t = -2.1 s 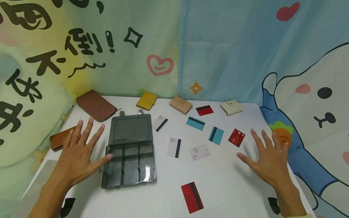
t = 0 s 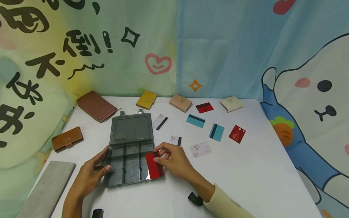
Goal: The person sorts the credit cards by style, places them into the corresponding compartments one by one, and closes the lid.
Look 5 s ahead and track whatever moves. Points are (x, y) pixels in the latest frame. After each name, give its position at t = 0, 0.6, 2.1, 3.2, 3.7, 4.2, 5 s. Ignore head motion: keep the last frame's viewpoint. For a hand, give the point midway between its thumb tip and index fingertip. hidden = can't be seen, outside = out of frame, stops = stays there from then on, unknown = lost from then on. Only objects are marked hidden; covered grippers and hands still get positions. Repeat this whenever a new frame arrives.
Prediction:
red card with black stripe: (155, 165) (147, 167) (148, 170) stops
red VIP card: (237, 134) (237, 134) (237, 134) (230, 128) (194, 133) (158, 147) (134, 168)
right hand: (158, 154) (152, 157) (236, 127) (234, 121) (200, 124) (164, 137) (136, 160)

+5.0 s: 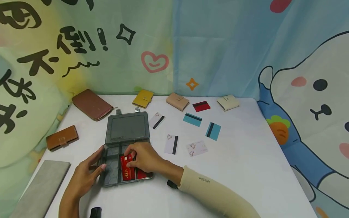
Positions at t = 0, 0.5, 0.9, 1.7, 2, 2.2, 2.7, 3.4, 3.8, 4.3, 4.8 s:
red VIP card: (129, 168) (140, 158) (144, 164) (145, 169) stops
white floral card with black stripe: (171, 144) (171, 144) (171, 144) (171, 144) (171, 144) (172, 146) (161, 146) (128, 161) (128, 170) (128, 173) (128, 173)
right hand: (132, 159) (144, 148) (149, 152) (169, 136) (175, 141) (175, 142) (163, 136) (134, 152) (132, 160) (144, 128) (159, 115)

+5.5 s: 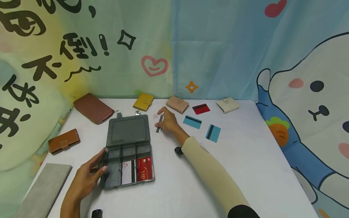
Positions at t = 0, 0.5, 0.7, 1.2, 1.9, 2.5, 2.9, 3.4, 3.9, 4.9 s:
white floral card with black stripe: (156, 123) (153, 124) (145, 130) (128, 165) (128, 172) stops
red card with black stripe: (201, 109) (201, 109) (201, 109) (201, 109) (201, 109) (201, 109) (201, 109) (201, 109) (201, 109) (186, 109)
right hand: (162, 119) (159, 116) (153, 122) (135, 153) (136, 157) (162, 122) (184, 110) (204, 105) (206, 108) (195, 102)

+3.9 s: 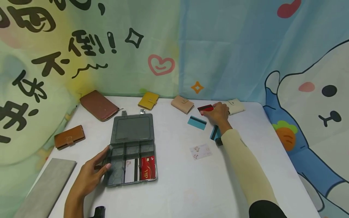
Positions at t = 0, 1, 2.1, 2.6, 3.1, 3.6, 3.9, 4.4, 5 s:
red card with black stripe: (206, 110) (191, 109) (148, 165) stops
blue card with black stripe: (215, 134) (215, 134) (215, 134) (215, 134) (215, 134) (215, 134) (217, 134) (217, 132) (188, 133)
right hand: (212, 109) (200, 103) (154, 156) (163, 145) (196, 126) (219, 123) (222, 128) (221, 127) (195, 124)

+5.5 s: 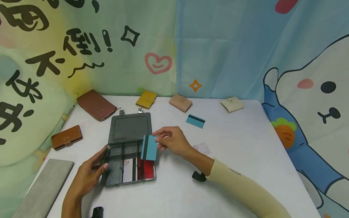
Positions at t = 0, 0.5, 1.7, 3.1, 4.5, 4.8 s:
blue card with black stripe: (149, 148) (124, 161) (112, 173) stops
blue card with black stripe: (196, 121) (196, 121) (196, 121) (193, 120) (133, 158) (120, 167)
right hand: (159, 136) (133, 148) (134, 143) (196, 119) (142, 147) (129, 156)

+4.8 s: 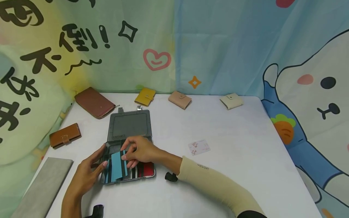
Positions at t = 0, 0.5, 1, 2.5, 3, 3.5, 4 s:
blue card with black stripe: (119, 165) (112, 170) stops
white floral card: (199, 147) (199, 147) (199, 147) (182, 146) (147, 160) (130, 166) (130, 167)
right hand: (129, 154) (126, 154) (159, 145) (184, 138) (155, 150) (139, 155) (155, 123)

